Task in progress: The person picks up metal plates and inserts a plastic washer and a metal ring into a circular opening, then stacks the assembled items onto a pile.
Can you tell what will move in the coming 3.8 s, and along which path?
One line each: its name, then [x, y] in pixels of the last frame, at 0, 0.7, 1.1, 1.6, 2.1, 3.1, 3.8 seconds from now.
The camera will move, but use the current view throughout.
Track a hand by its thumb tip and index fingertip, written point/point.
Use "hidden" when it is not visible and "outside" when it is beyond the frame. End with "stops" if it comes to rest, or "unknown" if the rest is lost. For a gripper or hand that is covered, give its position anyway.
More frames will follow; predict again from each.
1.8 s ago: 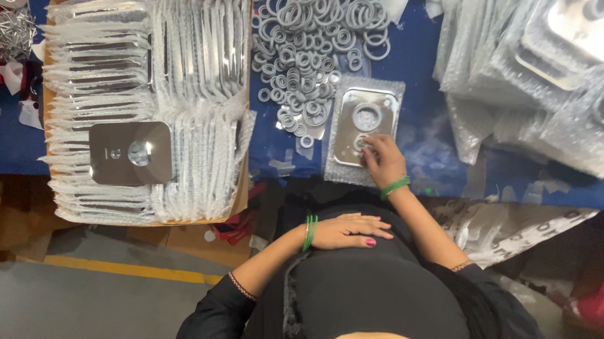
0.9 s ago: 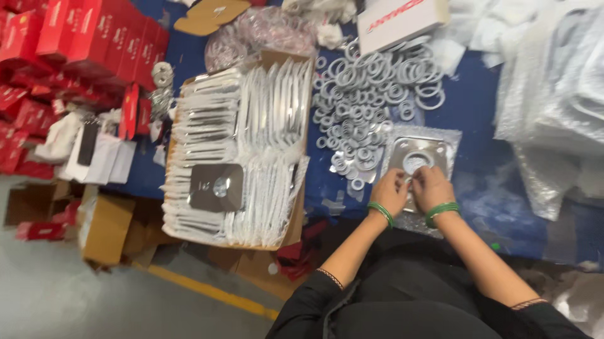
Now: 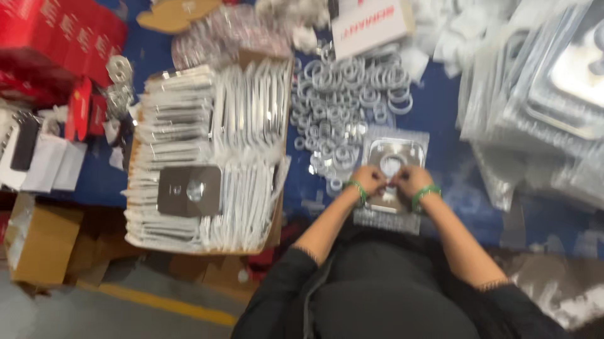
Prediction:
steel plate on bubble wrap: [393, 175] [393, 175] [393, 175] [398, 175] [393, 181] outside outside
small grey plastic washer: [388, 182] [396, 184] [392, 182] [396, 182] [395, 186] outside outside
left hand: [388, 190]/[385, 192] [390, 196]/[384, 186] [388, 184]/[386, 180] [371, 171]/[365, 164] [368, 172]/[368, 168] outside [462, 129]/[462, 124]
right hand: [393, 191]/[395, 191] [397, 195]/[399, 183] [397, 188]/[400, 180] [429, 185]/[431, 180] [419, 204]/[423, 197] outside outside

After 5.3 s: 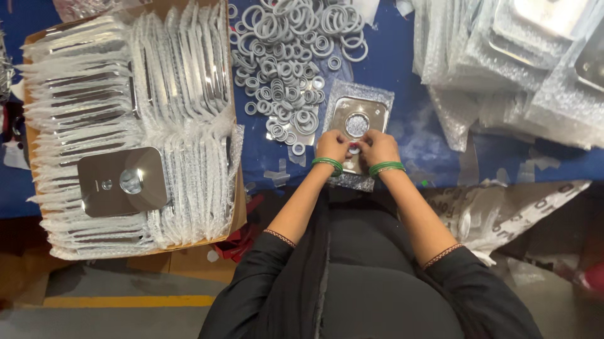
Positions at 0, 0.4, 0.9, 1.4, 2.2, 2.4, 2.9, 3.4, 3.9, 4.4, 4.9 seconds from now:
small grey plastic washer: [353, 149] [354, 144] [352, 143] [353, 146] [360, 142] [359, 140] [358, 140] [360, 140] [360, 140] [361, 142] [373, 155]
left hand: [349, 140]/[347, 143] [349, 139]/[345, 143] [345, 142]/[342, 145] [344, 144]/[343, 146] [353, 143]/[350, 143] [352, 142]/[351, 141] [351, 142]/[353, 137] [353, 145]/[352, 136] [351, 142]/[352, 138] [351, 140]/[351, 138] [336, 157]/[335, 152]
right hand: [357, 142]/[364, 141] [358, 144]/[364, 142] [355, 137]/[362, 136] [354, 138]/[362, 141] [363, 134]/[365, 136] [361, 134]/[366, 136] [361, 135]/[367, 134] [359, 132]/[366, 130] [367, 144]/[371, 136] [367, 146]/[372, 137] [391, 158]/[390, 155]

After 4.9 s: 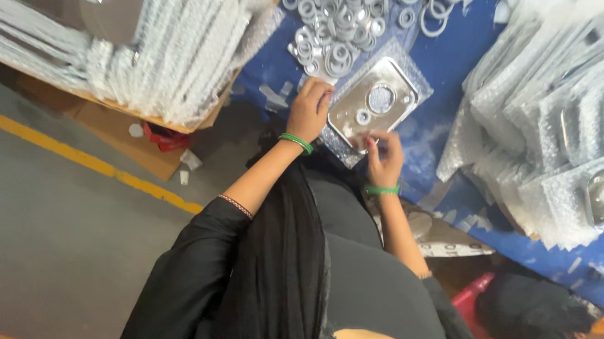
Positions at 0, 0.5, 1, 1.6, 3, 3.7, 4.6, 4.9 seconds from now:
large grey ring: hidden hidden [331, 84] [373, 102] [380, 108] [377, 113] [366, 116] [362, 119]
left hand: [327, 97]/[331, 91] [319, 96]/[329, 81] [325, 99]/[327, 93] [362, 99]/[358, 99] [376, 97]/[377, 88] [369, 104]/[370, 97] [355, 99]/[360, 96] [356, 97]/[357, 94]
right hand: [370, 140]/[371, 137] [299, 218]/[282, 207] [272, 186]/[268, 182] [374, 130]/[379, 121] [394, 102]/[398, 101] [392, 109]/[396, 108] [378, 115]/[384, 111] [373, 117]/[381, 113]

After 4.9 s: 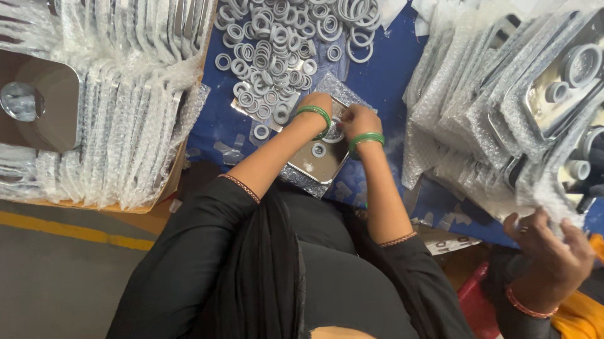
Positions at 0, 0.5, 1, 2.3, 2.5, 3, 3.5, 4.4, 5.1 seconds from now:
large grey ring: [331, 130] [331, 128] [331, 126] [336, 118] [336, 117] [333, 117] [330, 119] hidden hidden
left hand: [321, 112]/[321, 109] [320, 116]/[321, 110] [319, 108]/[320, 107] [328, 107]/[325, 99] [327, 109]/[326, 102] [323, 103]/[320, 100] [326, 114]/[317, 102] [345, 102]/[357, 97] [339, 101]/[345, 99]
right hand: [341, 126]/[347, 120] [345, 127]/[347, 123] [345, 122]/[348, 118] [336, 131]/[345, 115] [336, 130]/[345, 115] [330, 134]/[348, 113] [330, 132]/[333, 107] [359, 115]/[366, 102] [352, 141]/[367, 116]

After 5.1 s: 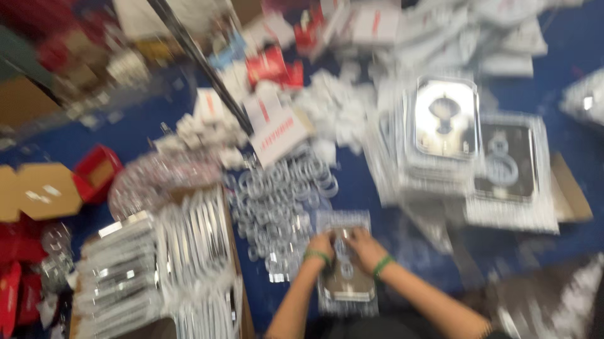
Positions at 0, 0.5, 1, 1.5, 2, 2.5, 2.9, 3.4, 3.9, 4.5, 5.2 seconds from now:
steel plate on bubble wrap: [346, 264] [346, 264] [346, 264] [343, 270] [342, 270] [354, 274] [384, 285] [555, 144] [503, 148] [500, 171] [500, 171]
small grey plastic washer: [346, 271] [346, 271] [346, 271] [343, 280] [339, 280] [353, 286] [391, 296] [558, 164] [505, 160] [505, 181] [505, 181]
large grey ring: hidden [343, 259] [336, 263] [338, 260] [337, 262] [346, 267] [370, 276] [560, 127] [504, 136] [496, 161] [496, 161]
left hand: [331, 246]/[334, 241] [332, 248]/[327, 247] [333, 249]/[326, 247] [316, 267]/[307, 262] [311, 271]/[309, 265] [304, 267]/[306, 266] [300, 270]/[301, 268] [303, 261]/[302, 263] [310, 266]/[308, 268] [311, 278]/[307, 281] [309, 289]/[284, 290]
right hand: [354, 262]/[344, 240] [354, 267]/[341, 243] [341, 256]/[338, 250] [362, 279]/[365, 254] [359, 272]/[366, 262] [363, 263]/[372, 235] [386, 272]/[371, 229] [562, 142]/[556, 100] [515, 140]/[522, 111] [520, 129]/[522, 101] [429, 307]/[406, 292]

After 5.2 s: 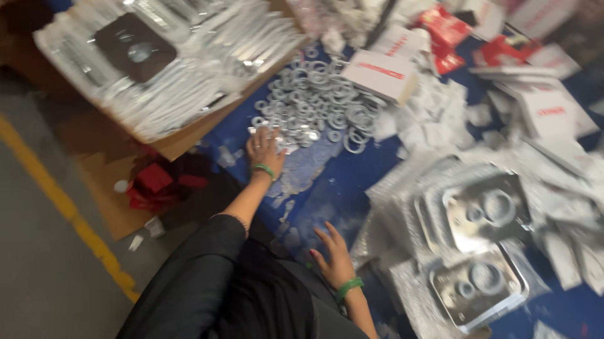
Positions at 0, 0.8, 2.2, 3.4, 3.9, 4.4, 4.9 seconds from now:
bare steel plate with two holes: [135, 48] [135, 48] [210, 128] [288, 206] [293, 204] [293, 204] [291, 208]
small grey plastic washer: hidden hidden [319, 156] [295, 212] [300, 214] [290, 212] [287, 217]
left hand: [285, 151]/[277, 129] [210, 93]/[207, 68] [182, 88]/[197, 93] [282, 209]/[290, 202] [285, 211]/[291, 202] [286, 216]/[291, 204] [280, 218]/[287, 206]
right hand: [314, 251]/[318, 230] [261, 168]/[287, 152] [319, 158]/[318, 155] [297, 220]/[302, 202] [298, 219]/[305, 210] [286, 223]/[290, 217] [288, 220]/[294, 215]

